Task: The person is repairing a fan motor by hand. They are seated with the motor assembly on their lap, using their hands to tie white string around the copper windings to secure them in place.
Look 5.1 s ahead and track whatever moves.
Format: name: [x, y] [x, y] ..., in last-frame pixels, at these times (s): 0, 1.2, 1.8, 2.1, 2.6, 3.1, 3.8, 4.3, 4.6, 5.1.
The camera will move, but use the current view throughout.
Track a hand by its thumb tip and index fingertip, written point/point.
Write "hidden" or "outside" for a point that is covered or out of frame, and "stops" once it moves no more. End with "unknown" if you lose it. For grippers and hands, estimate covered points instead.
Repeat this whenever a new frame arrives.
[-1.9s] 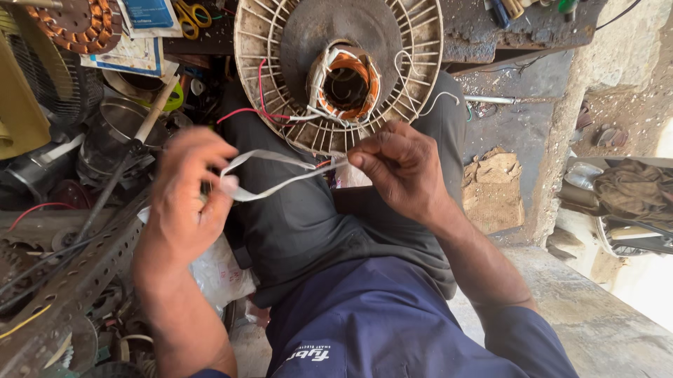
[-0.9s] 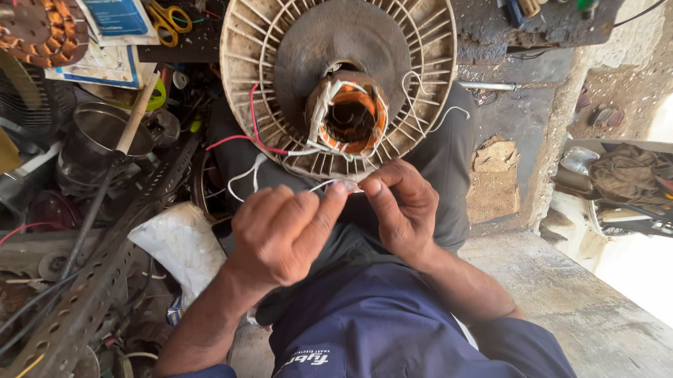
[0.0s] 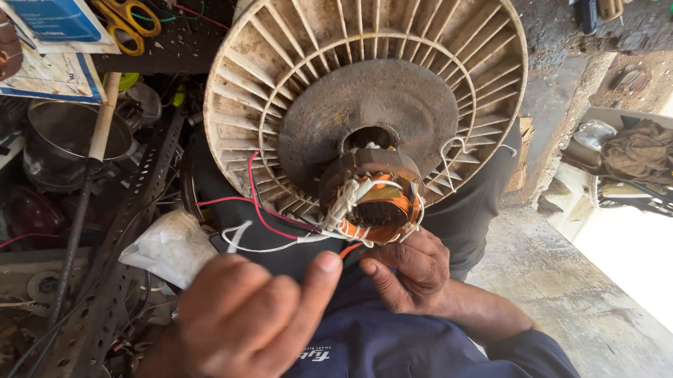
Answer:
motor stator with copper windings: [372, 197] [373, 193] [373, 183] [377, 184] [375, 193] [376, 191] [384, 198] [383, 215] stops
white binding string: [258, 248] [299, 236] [246, 231] [236, 220] [271, 238] [268, 195] [287, 197] [238, 237] [243, 256] [296, 221]
left hand: [319, 283]/[333, 259] [340, 235]/[346, 226] [347, 273]/[343, 248] [350, 280]/[345, 259] [312, 233]/[312, 229] [353, 225]/[359, 218] [366, 224]/[356, 215] [375, 284]/[357, 275] [366, 269]/[353, 271] [364, 283]/[353, 286]
right hand: [365, 260]/[366, 249] [360, 268]/[365, 258] [367, 244]/[366, 229] [357, 250]/[356, 227] [365, 247]/[362, 229] [362, 242]/[360, 226] [355, 255]/[358, 233] [339, 336]/[332, 312] [403, 287]/[418, 282] [427, 241]/[434, 239]

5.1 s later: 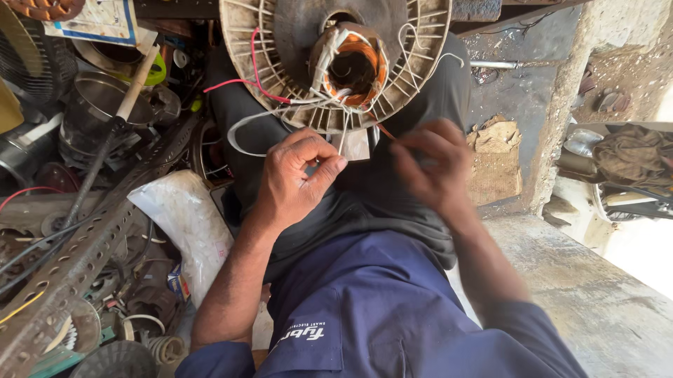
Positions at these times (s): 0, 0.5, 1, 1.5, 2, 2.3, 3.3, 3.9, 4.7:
white binding string: [289, 113] [386, 112] [397, 122] [379, 127] [369, 141] [357, 96] [405, 125] [427, 132] [459, 154]
left hand: [343, 160]/[334, 163] [345, 180]/[336, 179] [323, 192]/[312, 189] [333, 104]/[334, 94] [350, 110]/[345, 100] [352, 107]/[344, 101] [350, 109]/[339, 103] [354, 104]/[343, 98] [351, 106]/[348, 91]
right hand: [401, 153]/[406, 149] [412, 146]/[435, 118] [460, 147]/[476, 125] [372, 107]/[376, 104] [359, 139]/[368, 135] [365, 79]/[363, 75] [451, 152]/[462, 149] [529, 161]/[524, 164] [386, 124]/[395, 118]

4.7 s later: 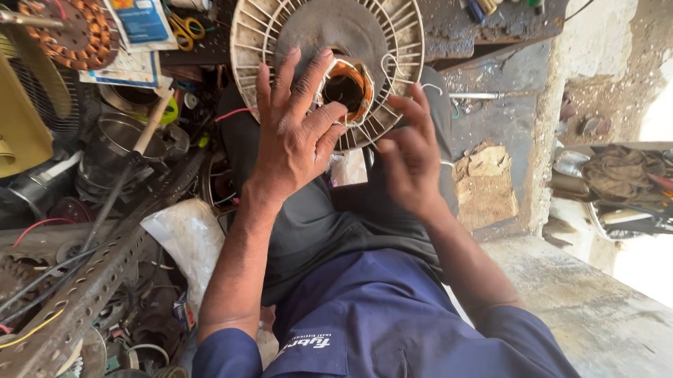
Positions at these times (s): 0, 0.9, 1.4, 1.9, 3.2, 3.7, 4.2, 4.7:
motor stator with copper windings: [342, 89] [341, 90] [341, 91] [340, 88] [349, 75] [349, 77] stops
white binding string: [442, 162] [442, 155] [392, 106] [391, 99] [401, 83] [395, 75] [391, 73] [388, 62]
left hand: [344, 127]/[340, 114] [351, 116]/[339, 116] [353, 125]/[342, 116] [364, 123]/[353, 115] [355, 107]/[351, 110] [362, 113]/[354, 114] [350, 112]/[346, 116] [368, 112]/[360, 113]
right hand: [374, 140]/[382, 134] [398, 126]/[386, 142] [373, 124]/[377, 103] [371, 112]/[376, 95] [384, 90]/[386, 80] [373, 85]/[378, 78] [374, 83]/[376, 77] [378, 72]/[374, 71]

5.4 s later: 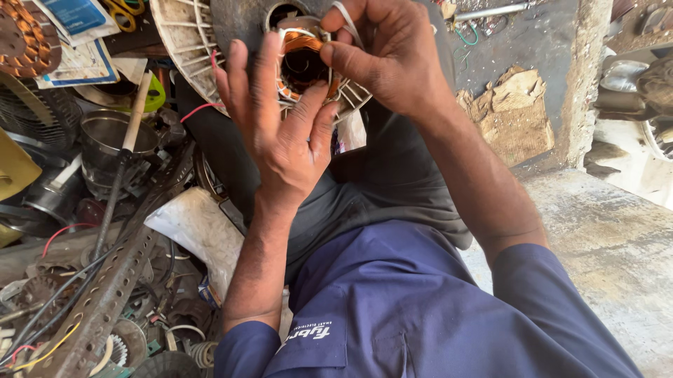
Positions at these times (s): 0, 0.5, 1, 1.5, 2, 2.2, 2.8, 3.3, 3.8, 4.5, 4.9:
white binding string: [347, 23] [345, 21] [344, 21] [348, 29] [349, 48] [347, 44] [367, 75] [359, 82] [354, 93] [351, 91] [333, 88]
left hand: [339, 104]/[325, 86] [327, 103]/[323, 100] [316, 111]/[320, 104] [314, 101]/[321, 100] [310, 112]/[316, 101] [313, 112]/[309, 105] [324, 103]/[316, 93] [317, 111]/[322, 88] [309, 104]/[296, 99] [321, 94]/[306, 98] [316, 98]/[303, 97]
right hand: [324, 48]/[333, 31] [318, 48]/[324, 28] [316, 47]/[322, 26] [327, 67]/[334, 35] [325, 103]/[330, 53] [335, 89]/[339, 51] [348, 91]/[352, 82] [340, 92]/[343, 89] [333, 100]/[334, 97] [334, 100]/[336, 98] [331, 97]/[341, 83]

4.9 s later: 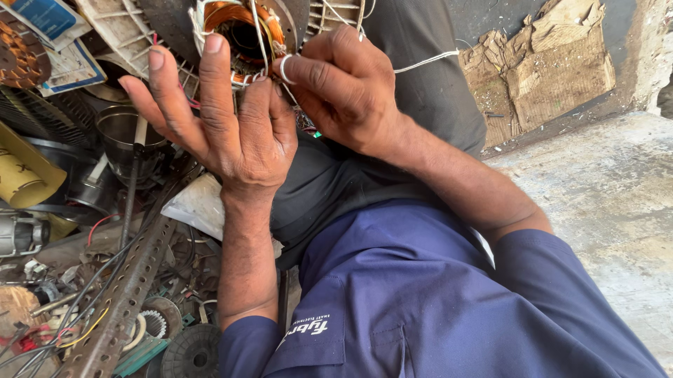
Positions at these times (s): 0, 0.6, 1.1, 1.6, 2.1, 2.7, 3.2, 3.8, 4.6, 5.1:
motor stator with copper windings: [242, 37] [242, 43] [244, 51] [247, 46] [248, 48] [244, 47] [247, 46] [255, 45] [254, 53] [257, 59]
white binding string: [285, 69] [288, 62] [280, 88] [281, 77] [282, 61] [321, 36] [313, 67] stops
left hand: [268, 84]/[258, 83] [245, 94]/[236, 93] [258, 82]/[251, 82] [262, 86]/[248, 83] [263, 83]/[250, 82] [273, 80]/[259, 72] [274, 78]/[262, 74] [278, 76]/[257, 77] [285, 97]/[283, 82] [279, 91]/[261, 65]
right hand: [285, 80]/[287, 63] [285, 69]/[286, 60] [285, 84]/[273, 85] [283, 73]/[278, 72] [285, 66]/[269, 56] [317, 47]/[317, 37] [299, 78]/[302, 74] [299, 79]/[303, 74] [295, 78]/[304, 75] [302, 73]/[316, 74]

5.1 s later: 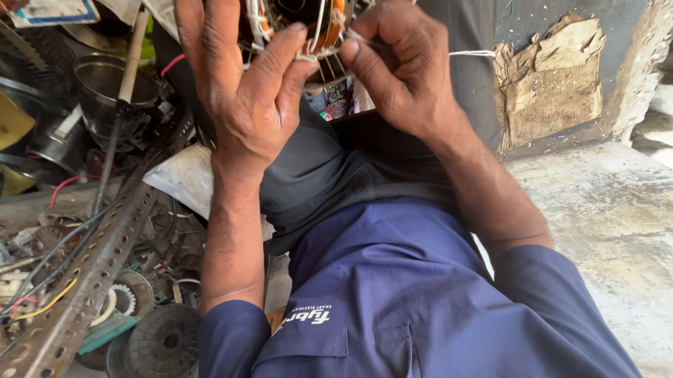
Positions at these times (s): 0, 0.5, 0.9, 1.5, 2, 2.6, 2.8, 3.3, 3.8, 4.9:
motor stator with copper windings: [300, 21] [304, 23] [319, 11] [312, 0] stops
white binding string: [357, 39] [367, 34] [358, 74] [348, 67] [352, 64] [357, 62] [358, 62] [358, 67] [351, 63] [349, 64]
left hand: [317, 61]/[303, 28] [314, 62]/[304, 37] [283, 64]/[287, 54] [309, 60]/[315, 52] [307, 63]/[309, 47] [302, 78]/[309, 61] [320, 56]/[321, 44] [331, 50]/[318, 44] [322, 63]/[325, 42] [317, 79]/[305, 43]
right hand: [345, 46]/[358, 50] [345, 42]/[359, 47] [342, 83]/[359, 85] [359, 32]/[345, 69] [362, 6]/[354, 68] [360, 5]/[351, 65] [360, 6]/[349, 65] [363, 18]/[350, 67] [356, 21]/[347, 66] [356, 15]/[346, 58]

